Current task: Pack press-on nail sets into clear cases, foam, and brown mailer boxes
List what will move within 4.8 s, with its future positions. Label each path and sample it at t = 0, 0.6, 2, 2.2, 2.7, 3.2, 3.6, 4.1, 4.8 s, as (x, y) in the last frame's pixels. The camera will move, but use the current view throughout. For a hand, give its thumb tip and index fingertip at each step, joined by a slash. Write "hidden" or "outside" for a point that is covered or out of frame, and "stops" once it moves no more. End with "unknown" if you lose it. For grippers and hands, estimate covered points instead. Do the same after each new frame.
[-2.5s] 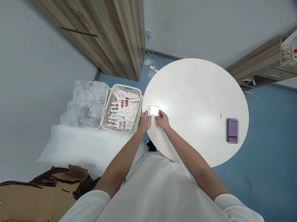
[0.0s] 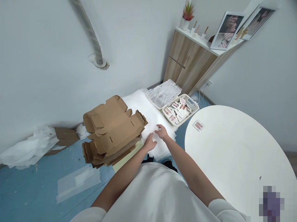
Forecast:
clear case of press-on nails: (199, 126) (199, 126) (199, 126) (199, 126) (199, 126) (199, 126) (202, 129) (225, 165) (219, 180)
white foam wrapping sheet: (151, 120) (152, 123) (196, 156) stops
left hand: (155, 142)/(153, 133) (161, 140)/(160, 134) (210, 172)/(211, 163) (209, 175)/(212, 167) (209, 163)/(207, 153) (192, 125)/(190, 119) (195, 130)/(196, 126) (215, 163)/(219, 161) (210, 181)/(214, 175)
right hand: (155, 131)/(156, 126) (172, 132)/(167, 127) (228, 189)/(230, 181) (227, 187)/(228, 178) (229, 177)/(231, 170) (203, 137)/(204, 132) (203, 139)/(205, 132) (229, 179)/(228, 172) (220, 192)/(220, 184)

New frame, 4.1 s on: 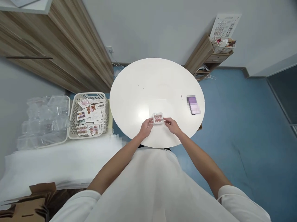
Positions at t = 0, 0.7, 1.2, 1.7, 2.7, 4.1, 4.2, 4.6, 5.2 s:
clear case of press-on nails: (158, 118) (165, 129) (164, 129) (165, 130) (165, 126) (164, 126) (163, 127) stops
left hand: (152, 125)/(153, 120) (161, 136)/(161, 129) (162, 139)/(163, 131) (161, 136)/(164, 131) (161, 124)/(161, 127) (162, 132)/(164, 126) (161, 132)/(164, 126) (161, 132)/(164, 126) (162, 137)/(164, 130)
right hand: (166, 124)/(163, 120) (171, 135)/(168, 129) (168, 133)/(165, 130) (169, 136)/(167, 132) (170, 122)/(168, 122) (171, 126)/(176, 121) (170, 125)/(172, 122) (168, 124)/(168, 123) (166, 129)/(165, 124)

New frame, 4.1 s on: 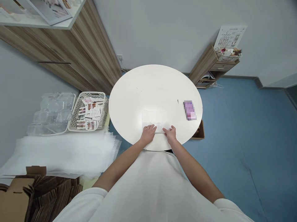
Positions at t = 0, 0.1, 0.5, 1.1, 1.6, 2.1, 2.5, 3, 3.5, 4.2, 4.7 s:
clear case of press-on nails: (156, 128) (156, 129) (155, 128) (153, 129) (150, 130) (150, 130) (150, 130) (154, 133) (153, 131) (153, 135) (154, 134)
white foam wrapping sheet: (155, 121) (154, 121) (153, 121) (152, 121) (150, 124) (150, 123) (152, 123) (153, 124) (153, 123) (154, 128) (154, 129)
left hand: (154, 134)/(157, 128) (154, 134)/(157, 128) (154, 134)/(157, 128) (153, 139)/(156, 132) (144, 134)/(136, 131) (142, 131)/(141, 131) (145, 131)/(144, 132) (154, 135)/(155, 131) (150, 132)/(151, 125) (150, 142)/(153, 130) (150, 137)/(153, 134)
right hand: (164, 128)/(171, 125) (163, 127)/(167, 125) (161, 126)/(161, 126) (158, 131)/(158, 126) (156, 133)/(155, 127) (155, 134)/(155, 128) (155, 133)/(155, 128) (157, 131)/(156, 128) (157, 129)/(157, 125) (156, 141)/(153, 130) (155, 140)/(154, 135)

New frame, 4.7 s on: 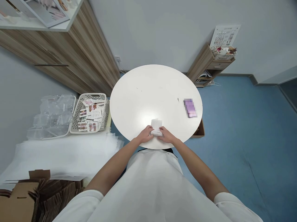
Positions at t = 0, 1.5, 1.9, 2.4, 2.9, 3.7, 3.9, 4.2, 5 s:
clear case of press-on nails: (157, 132) (154, 124) (132, 115) (121, 107) stops
white foam wrapping sheet: (157, 128) (154, 124) (132, 115) (121, 107) stops
brown cardboard mailer box: (16, 204) (16, 204) (16, 204) (16, 204) (16, 204) (16, 204) outside (9, 216) outside
left hand: (153, 136)/(155, 133) (152, 133)/(150, 125) (130, 124)/(126, 117) (118, 116)/(117, 109) (121, 120)/(117, 114) (86, 176)/(83, 172) (37, 221)/(27, 220) outside outside
right hand: (158, 138)/(157, 134) (160, 130)/(158, 124) (135, 121)/(135, 114) (123, 114)/(124, 106) (129, 118)/(131, 111) (104, 164)/(103, 161) (70, 179)/(68, 172) (13, 201)/(7, 190) outside

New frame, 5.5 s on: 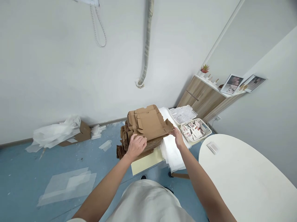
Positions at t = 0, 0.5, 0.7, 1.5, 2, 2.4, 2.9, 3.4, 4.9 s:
brown cardboard mailer box: (151, 124) (155, 126) (168, 131) (236, 188) (232, 196) (233, 196) (231, 193) (232, 196) (226, 189)
left hand: (144, 142)/(147, 142) (151, 150)/(152, 147) (158, 146)/(151, 135) (218, 177)/(217, 174) (226, 185)/(223, 176) (229, 204)/(235, 203) (227, 195)/(233, 202) (228, 204)/(240, 189) (219, 180)/(219, 176)
right hand: (176, 128)/(169, 127) (178, 133)/(176, 127) (195, 142)/(193, 136) outside outside (271, 220)/(271, 216) (261, 212)/(259, 206) (263, 214)/(258, 207) (240, 219)/(250, 205)

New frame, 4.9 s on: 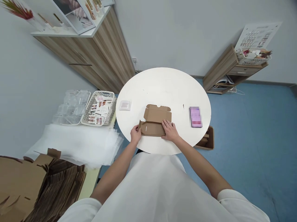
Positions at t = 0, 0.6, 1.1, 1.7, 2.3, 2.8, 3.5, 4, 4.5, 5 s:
brown cardboard mailer box: (156, 121) (155, 121) (155, 121) (154, 122) (154, 121) (155, 120) (157, 121) (157, 120) (159, 121) (161, 118)
left hand: (140, 129)/(140, 125) (141, 133)/(139, 126) (147, 132)/(144, 126) (143, 131)/(143, 128) (151, 140)/(146, 120) (152, 138)/(147, 121) (153, 139)/(149, 121) (156, 139)/(148, 121) (150, 135)/(149, 129) (152, 132)/(151, 126)

